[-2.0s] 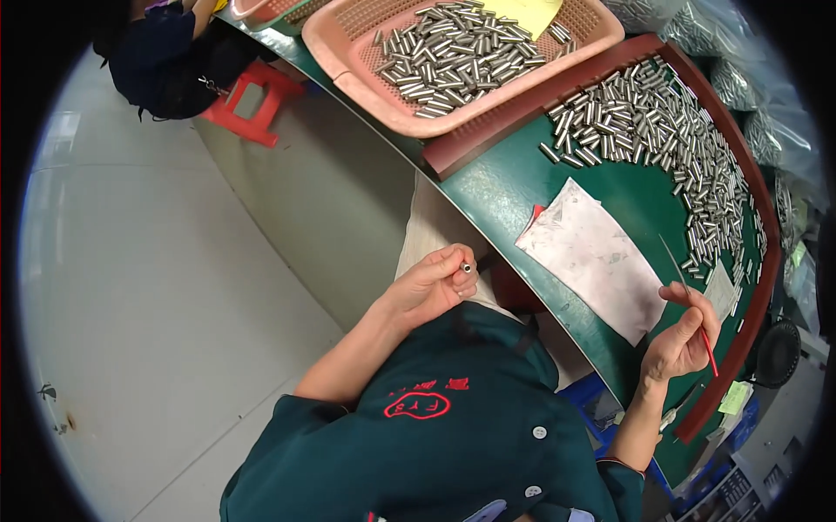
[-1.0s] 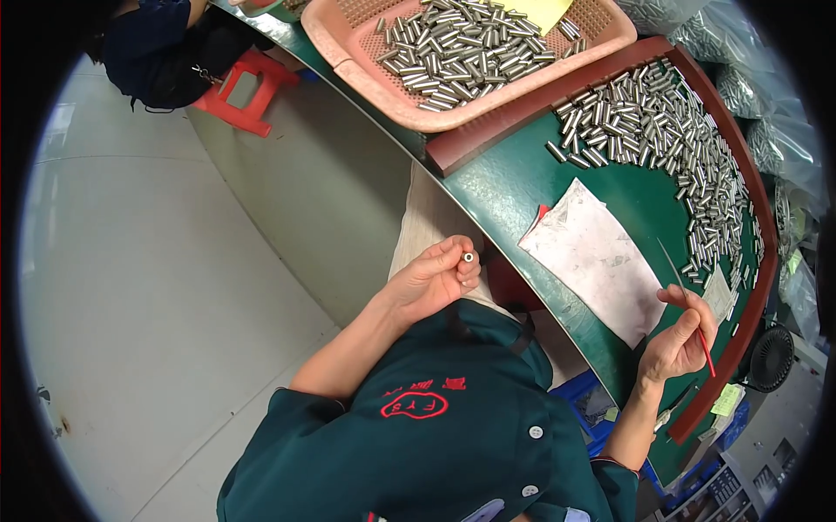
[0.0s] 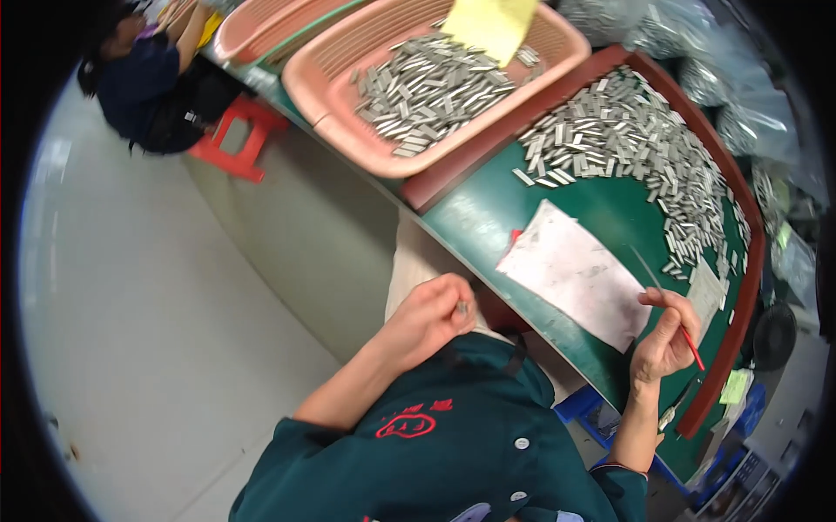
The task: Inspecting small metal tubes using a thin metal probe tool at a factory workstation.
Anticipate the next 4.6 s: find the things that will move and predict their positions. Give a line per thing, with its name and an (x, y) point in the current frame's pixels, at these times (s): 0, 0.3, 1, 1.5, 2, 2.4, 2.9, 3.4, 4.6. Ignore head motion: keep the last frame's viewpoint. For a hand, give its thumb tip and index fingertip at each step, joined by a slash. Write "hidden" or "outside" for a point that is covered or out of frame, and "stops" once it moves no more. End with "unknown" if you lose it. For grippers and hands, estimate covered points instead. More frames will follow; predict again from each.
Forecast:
thin metal probe with red handle: (670, 305) (667, 310) (659, 321) (687, 309) (683, 308) (684, 303) (690, 305) (690, 307) (683, 299)
small metal tube: (462, 308) (457, 176) hidden hidden hidden hidden hidden hidden hidden
small metal tube: hidden hidden hidden hidden hidden (640, 210) (668, 226) (667, 229) (663, 235)
left hand: (456, 298)/(465, 304) (439, 177)/(448, 160) (519, 130)/(536, 99) (641, 185)/(647, 185) (625, 186)/(639, 192) (632, 202)/(640, 199) (661, 227)/(663, 221) (662, 232)/(664, 223) (656, 240)/(657, 230)
right hand: (668, 309)/(665, 295) (660, 301)/(659, 296) (646, 308)/(656, 307) (680, 291)/(686, 293) (674, 289)/(682, 292) (674, 285)/(683, 287) (682, 292)/(690, 292) (682, 296)/(689, 293) (668, 281)/(686, 283)

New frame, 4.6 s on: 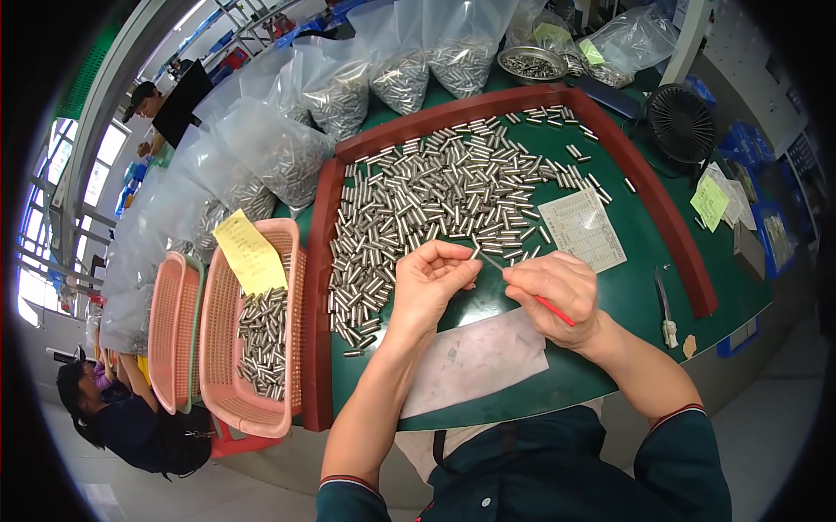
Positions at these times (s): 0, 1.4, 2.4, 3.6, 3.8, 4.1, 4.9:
left hand: (473, 265)/(467, 256) (462, 255)/(458, 250) (469, 259)/(464, 255) (451, 247)/(458, 247) (455, 249)/(462, 250) stops
right hand: (500, 291)/(509, 277) (510, 288)/(507, 277) (503, 302)/(513, 286) (516, 289)/(519, 284) (516, 288)/(519, 283) (514, 286)/(519, 283) (512, 304)/(507, 288)

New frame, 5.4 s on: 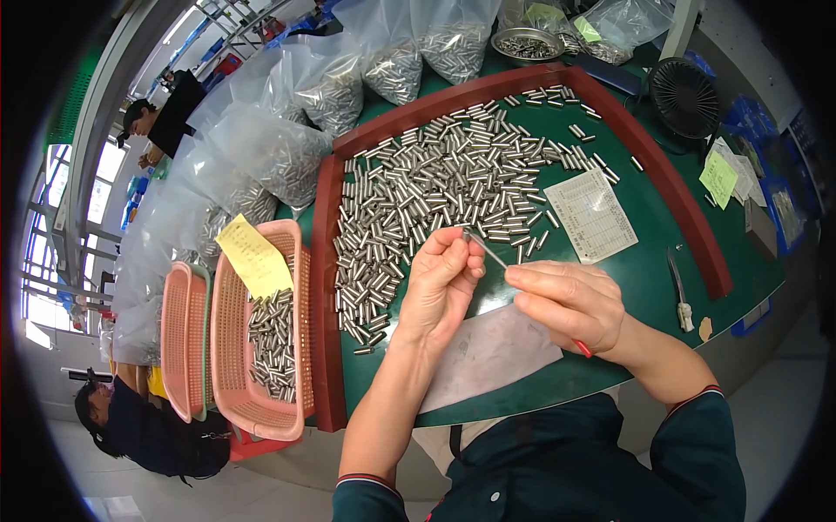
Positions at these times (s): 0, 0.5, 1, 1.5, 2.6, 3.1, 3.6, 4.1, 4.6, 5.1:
thin metal probe with red handle: (530, 288) (547, 276) (517, 244) (514, 252) (528, 246) (515, 257) (515, 259) (527, 240) (520, 252) (522, 256)
small metal tube: (465, 236) (473, 241) (434, 223) (421, 224) (410, 227) (425, 238) (433, 240) (436, 226) (443, 229) (444, 230)
left hand: (451, 245)/(453, 232) (462, 250)/(473, 233) (424, 232)/(428, 219) (410, 227)/(408, 215) (395, 213)/(403, 257) (417, 221)/(404, 266) (422, 221)/(415, 265) (427, 235)/(426, 221) (430, 235)/(434, 223) (438, 237)/(437, 225)
right hand: (519, 306)/(519, 294) (526, 292)/(536, 276) (521, 253)/(523, 239) (519, 253)/(519, 263) (529, 256)/(535, 252) (519, 265)/(524, 260) (517, 266)/(524, 260) (531, 248)/(534, 242) (526, 258)/(526, 252) (526, 260)/(525, 256)

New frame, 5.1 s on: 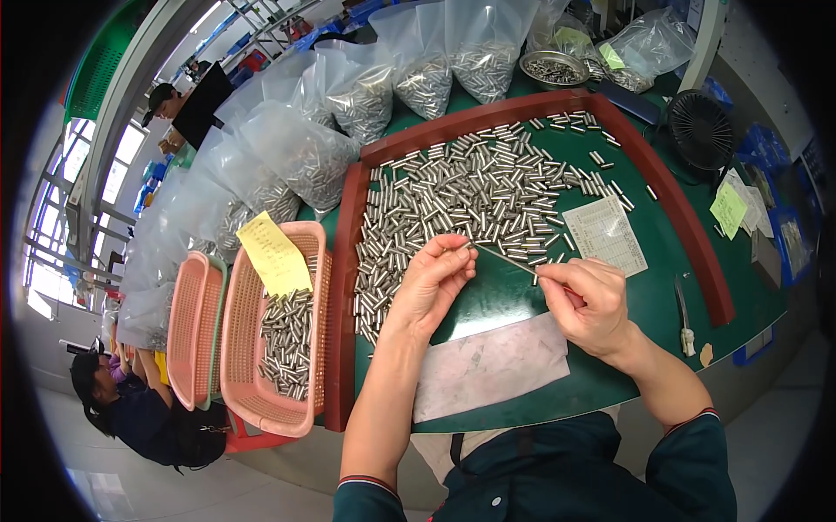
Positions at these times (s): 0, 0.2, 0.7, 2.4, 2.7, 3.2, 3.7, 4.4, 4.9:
small metal tube: (466, 245) (465, 246) (446, 235) (459, 240) (436, 233) (442, 232) (462, 253) (393, 451) (421, 444)
left hand: (460, 251)/(460, 240) (466, 253)/(462, 239) (431, 235)/(438, 231) (444, 241)/(450, 234) (417, 233)/(431, 233) (425, 232)/(434, 233) (454, 259)/(452, 247) (367, 456)/(384, 446) (406, 443)/(415, 446)
right hand: (543, 279)/(543, 275) (543, 279)/(544, 275) (543, 287)/(543, 276) (537, 275)/(527, 282) (542, 282)/(539, 273) (540, 289)/(537, 277) (553, 281)/(550, 280) (543, 292)/(537, 291) (544, 305)/(536, 292)

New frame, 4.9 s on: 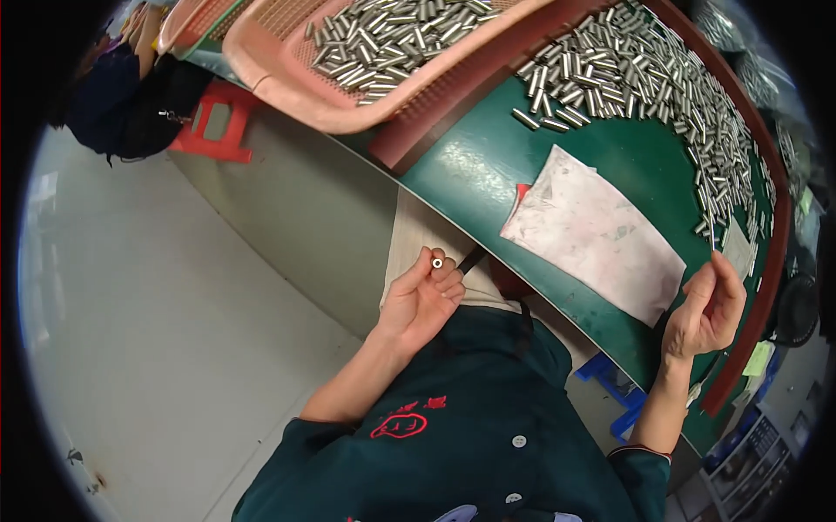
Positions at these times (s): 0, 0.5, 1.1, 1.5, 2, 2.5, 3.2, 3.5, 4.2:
thin metal probe with red handle: (713, 254) (716, 249) (703, 247) (741, 255) (718, 248) (710, 244) (724, 248) (726, 246) (731, 246)
small metal tube: (438, 262) (443, 266) (527, 210) (704, 147) (678, 147) (676, 148) (690, 150) outside hidden
left hand: (419, 247)/(429, 260) (424, 252)/(436, 265) (504, 155)/(519, 216) (709, 126)/(709, 138) (678, 156)/(685, 139) (678, 141)/(678, 131) (685, 143)/(684, 129) outside (666, 133)/(669, 129)
right hand: (702, 268)/(713, 254) (707, 266)/(718, 251) (695, 261)/(702, 254) (731, 261)/(744, 261) (707, 256)/(723, 255) (704, 260)/(714, 250) (716, 261)/(726, 252) (718, 258)/(730, 249) (725, 255)/(737, 249)

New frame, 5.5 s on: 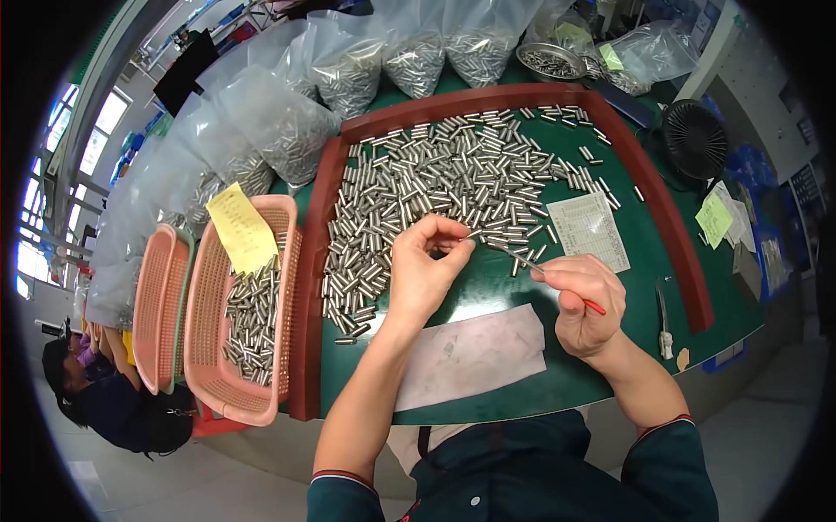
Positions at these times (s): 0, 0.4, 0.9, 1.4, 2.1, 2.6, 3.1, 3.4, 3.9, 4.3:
thin metal probe with red handle: (549, 275) (544, 272) (523, 260) (527, 263) (528, 285) (520, 289) (525, 307) (521, 298) (511, 298) (505, 300)
small metal tube: (470, 236) (475, 237) (465, 229) (464, 237) (445, 253) (452, 258) (446, 250) (454, 257) stops
left hand: (467, 244)/(462, 236) (468, 248)/(465, 238) (453, 236)/(451, 226) (458, 245)/(451, 244) (442, 259)/(435, 250) (448, 264)/(444, 256) (442, 257)/(438, 249) (441, 254)/(445, 257) (447, 261)/(450, 265) (451, 266)/(448, 260)
right hand: (548, 300)/(548, 277) (546, 289)/(544, 272) (511, 280)/(522, 261) (521, 275)/(525, 266) (520, 304)/(534, 287) (510, 305)/(522, 292) (506, 335)/(526, 314) (505, 328)/(521, 309) (497, 321)/(507, 304) (499, 321)/(503, 305)

